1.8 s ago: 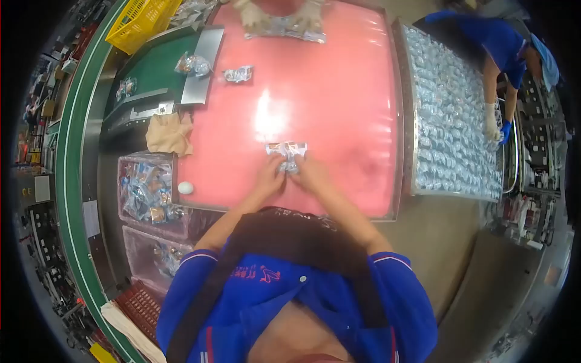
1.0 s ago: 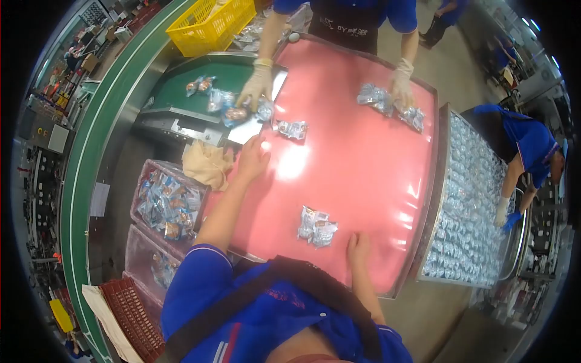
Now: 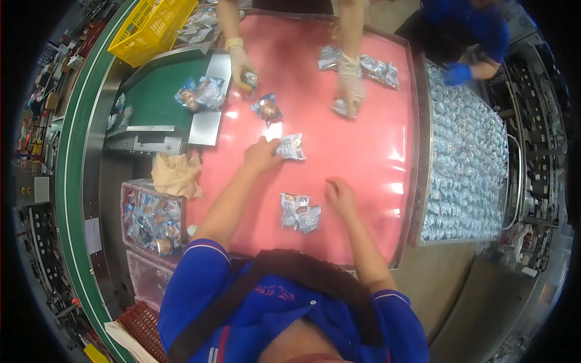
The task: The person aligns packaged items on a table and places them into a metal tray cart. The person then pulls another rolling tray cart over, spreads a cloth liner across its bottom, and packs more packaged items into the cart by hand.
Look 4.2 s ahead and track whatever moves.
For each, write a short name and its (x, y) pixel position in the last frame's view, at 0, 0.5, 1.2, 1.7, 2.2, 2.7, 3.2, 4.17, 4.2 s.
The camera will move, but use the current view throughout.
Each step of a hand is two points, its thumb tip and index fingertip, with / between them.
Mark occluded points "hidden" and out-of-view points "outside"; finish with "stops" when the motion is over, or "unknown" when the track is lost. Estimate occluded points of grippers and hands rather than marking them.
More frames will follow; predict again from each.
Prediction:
bunch of silver-blue food packets: (300, 213) (300, 213) (300, 213) (300, 213) (294, 213) (295, 211) (291, 211) stops
silver-blue food packet: (290, 147) (267, 208) (274, 211) (274, 211) (277, 212) (277, 211) hidden hidden hidden
silver-blue food packet: (267, 109) (267, 109) (338, 164) (331, 211) (330, 214) (329, 208) stops
silver-blue food packet: hidden hidden (184, 109) (243, 164) (259, 207) (263, 206) (258, 210) hidden hidden
left hand: (279, 159)/(275, 145) (270, 216)/(259, 217) (208, 114)/(200, 96) (233, 158)/(235, 151) (249, 213)/(248, 208) (270, 226)/(271, 213) (241, 186)/(238, 168) (238, 214)/(238, 203) (238, 214)/(238, 203)
right hand: (329, 185)/(327, 181) (276, 143)/(271, 137) (341, 169)/(343, 160) (339, 218)/(338, 208) (323, 228)/(326, 212) (309, 226)/(309, 209) (300, 229)/(299, 209) stops

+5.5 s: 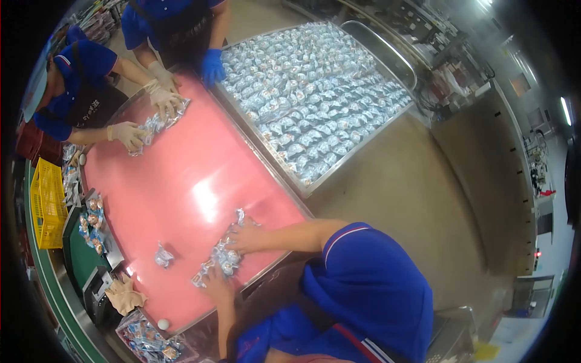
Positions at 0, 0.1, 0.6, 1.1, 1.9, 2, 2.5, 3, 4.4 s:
bunch of silver-blue food packets: (223, 252) (227, 249) (287, 262) (358, 255) (386, 70) (382, 74) (380, 75) (380, 79) hidden
left hand: (228, 280)/(215, 263) (233, 276)/(219, 258) (292, 287)/(277, 271) (366, 275)/(351, 268) (381, 81)/(381, 69) (379, 86)/(376, 74) (382, 83)/(373, 78) (383, 85)/(373, 80) (431, 309)/(430, 314)
right hand: (241, 255)/(226, 247) (247, 250)/(232, 242) (302, 254)/(285, 251) (366, 245)/(353, 249) (393, 77)/(388, 66) (389, 80)/(384, 71) (385, 80)/(381, 75) (386, 81)/(382, 75) (360, 286)/(354, 292)

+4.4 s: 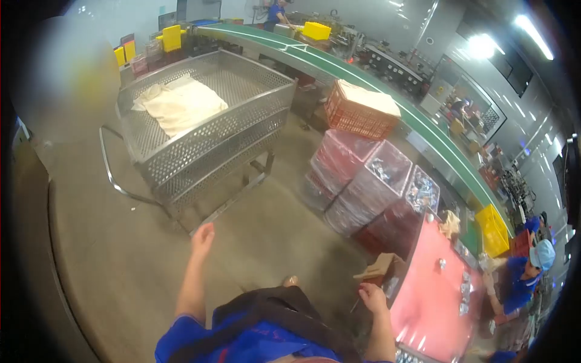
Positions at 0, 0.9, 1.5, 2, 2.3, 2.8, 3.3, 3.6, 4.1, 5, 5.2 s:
perforated metal tray: (207, 113) (207, 113) (191, 110) (186, 116) (189, 114) (168, 134) (138, 172) (131, 232) outside outside outside
cream cloth liner: (182, 104) (182, 104) (186, 104) (184, 106) (183, 106) (166, 123) (140, 151) (122, 211) (130, 361) outside hidden
left hand: (212, 232)/(211, 224) (130, 134)/(124, 127) (128, 138)/(115, 138) (125, 137)/(121, 138) (125, 138)/(120, 140) unknown
right hand: (362, 291)/(364, 284) (286, 119)/(284, 116) (270, 65)/(272, 61) (268, 74)/(269, 72) (269, 74)/(269, 72) unknown

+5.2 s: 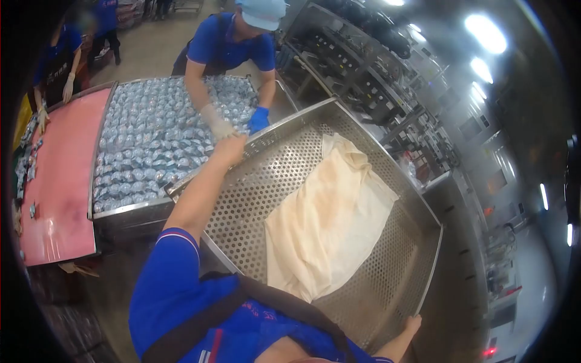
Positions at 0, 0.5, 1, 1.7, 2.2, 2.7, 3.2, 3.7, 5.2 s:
perforated metal tray: (318, 227) (357, 198) (361, 196) (328, 186) (287, 160) (214, 127) (198, 111) (207, 119) (185, 114)
cream cloth liner: (327, 220) (363, 187) (362, 182) (337, 177) (295, 150) (207, 113) (190, 92) (202, 96) (190, 96)
left hand: (238, 149)/(241, 142) (257, 128)/(260, 121) (252, 125)/(252, 118) (259, 125)/(259, 120) (205, 109)/(205, 106) (102, 118)/(101, 112) (74, 148)/(71, 142) (77, 148)/(76, 142) (178, 136)/(182, 125)
right hand: (412, 319)/(417, 316) (420, 275)/(423, 273) (421, 258)/(421, 258) (410, 264)/(412, 261) (402, 241)/(405, 239) (353, 173)/(357, 169) (303, 109)/(304, 108) (297, 110)/(299, 109) (249, 155)/(252, 159)

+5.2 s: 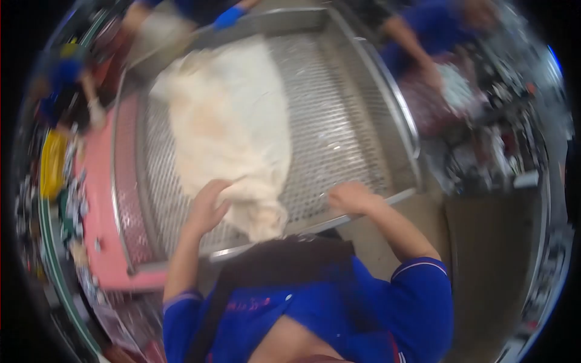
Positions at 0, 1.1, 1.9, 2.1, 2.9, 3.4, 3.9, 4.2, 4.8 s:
cream cloth liner: (227, 132) (217, 141) (241, 136) (242, 125) (235, 114) (265, 101) (169, 160) (228, 87) (228, 136)
left hand: (227, 202)/(228, 185) (188, 177)/(187, 169) (253, 225)/(262, 211) (239, 211)/(236, 203) (197, 164)/(185, 145) (188, 152)/(188, 148) (95, 244)/(93, 245) (138, 230)/(140, 225) (184, 198)/(182, 180)
right hand: (330, 201)/(334, 201) (265, 179)/(255, 169) (388, 107)/(392, 97) (403, 112)/(406, 105) (412, 107)/(412, 96) (458, 143)/(456, 132) (473, 146)/(472, 133) (415, 152)/(410, 151) (376, 191)/(371, 188)

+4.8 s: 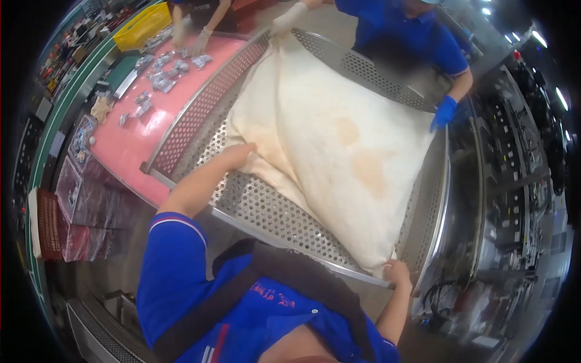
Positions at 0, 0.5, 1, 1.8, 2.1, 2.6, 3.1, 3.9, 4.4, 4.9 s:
cream cloth liner: (331, 150) (328, 164) (309, 165) (288, 201) (288, 201) (288, 201) (288, 201) (288, 201) hidden hidden
left hand: (246, 160)/(256, 145) (174, 175)/(170, 175) (189, 186)/(182, 177) (255, 221)/(250, 212) (277, 284)/(280, 274) (229, 335)/(226, 328) (231, 349)/(226, 341) (212, 329)/(210, 325) unknown
right hand: (387, 270)/(383, 266) (378, 279)/(375, 278) (380, 275)/(384, 274) (344, 257)/(338, 250) (334, 287)/(336, 276) (328, 269)/(343, 260) (280, 275)/(288, 263) (221, 218)/(237, 210) unknown

